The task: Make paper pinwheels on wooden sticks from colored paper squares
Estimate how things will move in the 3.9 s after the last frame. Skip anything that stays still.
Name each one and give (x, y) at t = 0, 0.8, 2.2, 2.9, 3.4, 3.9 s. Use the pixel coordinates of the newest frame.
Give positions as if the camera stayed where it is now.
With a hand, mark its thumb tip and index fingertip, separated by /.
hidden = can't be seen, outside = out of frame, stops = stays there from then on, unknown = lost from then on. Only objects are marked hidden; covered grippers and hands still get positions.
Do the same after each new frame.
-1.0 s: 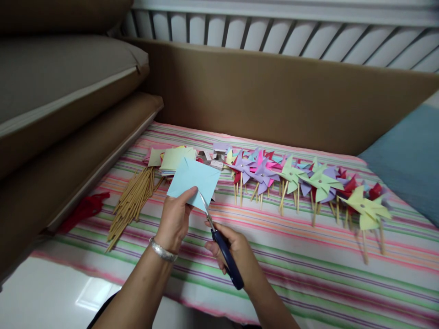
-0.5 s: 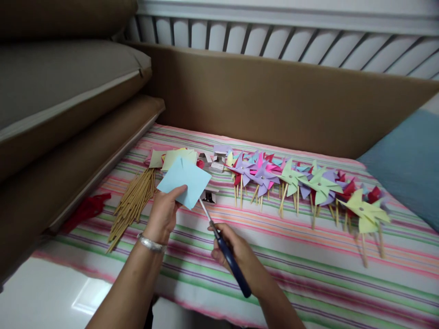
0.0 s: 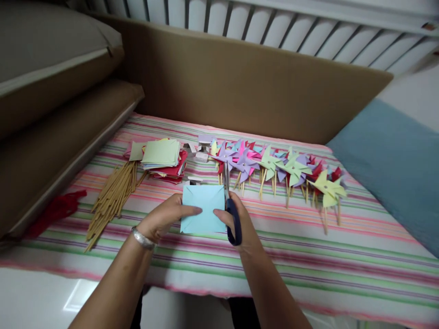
scissors with navy handles: (230, 207) (222, 217) (203, 228) (201, 227) (200, 226) (209, 217)
light blue paper square: (204, 209) (183, 178) (176, 176) (175, 176) (174, 175) (127, 195)
left hand: (204, 209)/(206, 206) (185, 182)/(181, 178) (178, 180)/(175, 173) (178, 180)/(174, 171) (176, 179)/(173, 173) (130, 200)/(126, 193)
right hand: (213, 209)/(218, 194) (208, 213)/(207, 200) (188, 228)/(188, 215) (186, 228)/(187, 214) (186, 229)/(187, 215) (205, 218)/(197, 208)

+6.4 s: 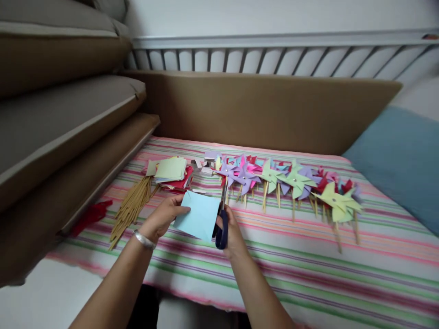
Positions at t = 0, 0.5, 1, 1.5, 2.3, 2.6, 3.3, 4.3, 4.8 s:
scissors with navy handles: (223, 215) (227, 207) (223, 207) (205, 226) (200, 233) stops
light blue paper square: (198, 216) (201, 203) (198, 199) (178, 187) (178, 186) (178, 186) (178, 186) (177, 186) (171, 187)
left hand: (193, 209)/(197, 201) (195, 194)/(197, 193) (201, 203)/(202, 201) (182, 191)/(179, 186) (182, 191)/(180, 188) (182, 191)/(180, 188) (182, 191)/(181, 188) (182, 191)/(180, 187) (178, 189)/(176, 185)
right hand: (212, 212)/(217, 204) (214, 207)/(224, 197) (211, 207)/(221, 196) (196, 223)/(196, 217) (186, 230)/(189, 223) stops

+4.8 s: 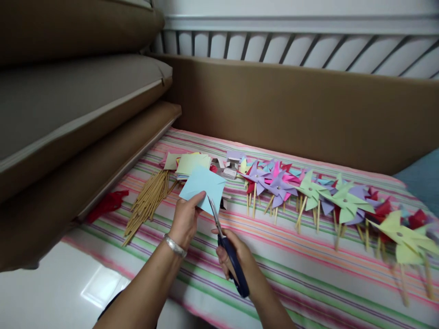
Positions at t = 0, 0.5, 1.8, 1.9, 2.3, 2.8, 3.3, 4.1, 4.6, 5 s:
scissors with navy handles: (225, 246) (241, 238) (249, 235) (249, 234) (253, 229) (269, 227) (267, 224) (266, 223) (268, 222) (262, 226)
light blue paper square: (203, 189) (193, 205) (191, 215) stops
pale green paper square: (193, 164) (193, 164) (197, 161) (196, 162) (208, 177) (232, 210) (233, 211) (233, 209) (229, 213) (231, 213)
left hand: (207, 192)/(203, 186) (196, 206)/(193, 201) (201, 171)/(196, 161) (198, 168)/(198, 164) unknown
right hand: (213, 243)/(212, 231) (237, 234)/(229, 221) (245, 230)/(235, 217) (244, 230)/(234, 217) (242, 227)/(243, 212) (259, 221)/(260, 207) (252, 220)/(260, 207) (253, 220)/(262, 207) (253, 220)/(262, 207) (247, 222)/(257, 207)

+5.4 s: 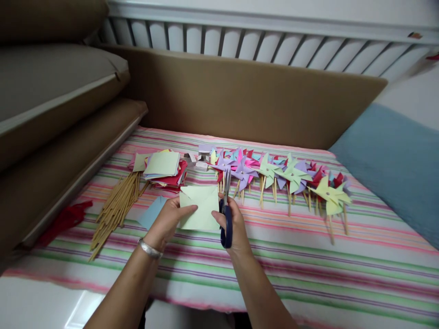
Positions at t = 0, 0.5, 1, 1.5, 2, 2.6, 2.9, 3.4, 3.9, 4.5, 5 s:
pale green paper square: (200, 207) (199, 208) (159, 202) (189, 227) (137, 214) (161, 220) stops
left hand: (200, 206)/(200, 200) (198, 206)/(198, 200) (157, 197)/(158, 192) (184, 214)/(188, 207) (137, 207)/(141, 198) (156, 213)/(160, 209) (156, 196)/(155, 191) (166, 176)/(167, 167) (167, 176)/(165, 165) (163, 173)/(166, 167) (160, 164)/(164, 165)

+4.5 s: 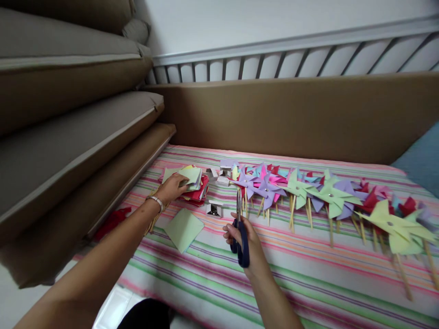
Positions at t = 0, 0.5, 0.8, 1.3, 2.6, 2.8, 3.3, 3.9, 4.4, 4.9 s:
scissors with navy handles: (240, 227) (240, 227) (244, 226) (253, 224) (246, 238) (245, 238) (241, 235) (256, 228) (245, 229) (254, 225)
small stack of lavender paper squares: hidden hidden (171, 147) (226, 224) (227, 247) (226, 247) (226, 249) (216, 247) stops
lavender paper square: hidden hidden hidden hidden hidden hidden hidden (216, 219) (219, 220) (227, 217)
left hand: (187, 186)/(190, 181) (185, 178)/(189, 179) (167, 154)/(168, 159) (216, 220)/(216, 220) (223, 235)/(223, 226) (224, 238)/(224, 227) (223, 240)/(220, 239) (212, 218)/(209, 217) (213, 218)/(212, 217) (223, 223)/(226, 222)
right hand: (228, 223)/(233, 214) (228, 223)/(232, 213) (232, 221)/(238, 212) (240, 220)/(244, 211) (238, 246)/(235, 225) (238, 246)/(234, 225) (237, 242)/(232, 222) (242, 221)/(248, 210) (231, 227)/(239, 212) (240, 222)/(251, 210)

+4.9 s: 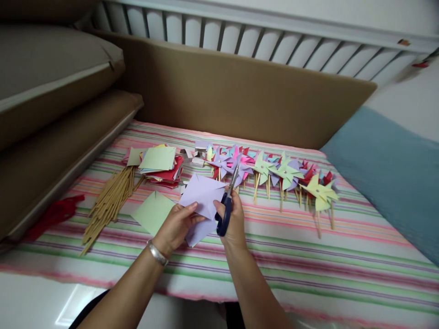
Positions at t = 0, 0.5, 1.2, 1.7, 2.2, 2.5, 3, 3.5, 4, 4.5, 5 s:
scissors with navy handles: (227, 201) (210, 215) (190, 231) (192, 229) (195, 230) (203, 220) (218, 208) (220, 208) (221, 210) (225, 207) (231, 205)
lavender paper square: (202, 196) (164, 182) (155, 180) (158, 180) (149, 179) (152, 181) (147, 223) (153, 217) (165, 218) stops
lavender paper square: hidden hidden hidden hidden hidden hidden hidden hidden hidden (201, 215) (192, 196)
left hand: (198, 202)/(201, 201) (175, 188)/(172, 178) (167, 185)/(166, 178) (171, 187)/(169, 177) (166, 186)/(165, 180) (167, 186)/(166, 179) (148, 217)/(148, 213) (151, 213)/(145, 210) (141, 220)/(132, 213) (198, 234)/(204, 217) (190, 200)/(193, 201)
right hand: (215, 200)/(224, 188) (197, 212)/(198, 198) (177, 231)/(178, 224) (178, 230)/(180, 221) (181, 231)/(183, 220) (192, 220)/(192, 209) (210, 206)/(208, 198) (212, 204)/(209, 197) (213, 207)/(211, 200) (216, 206)/(217, 196) (222, 201)/(223, 191)

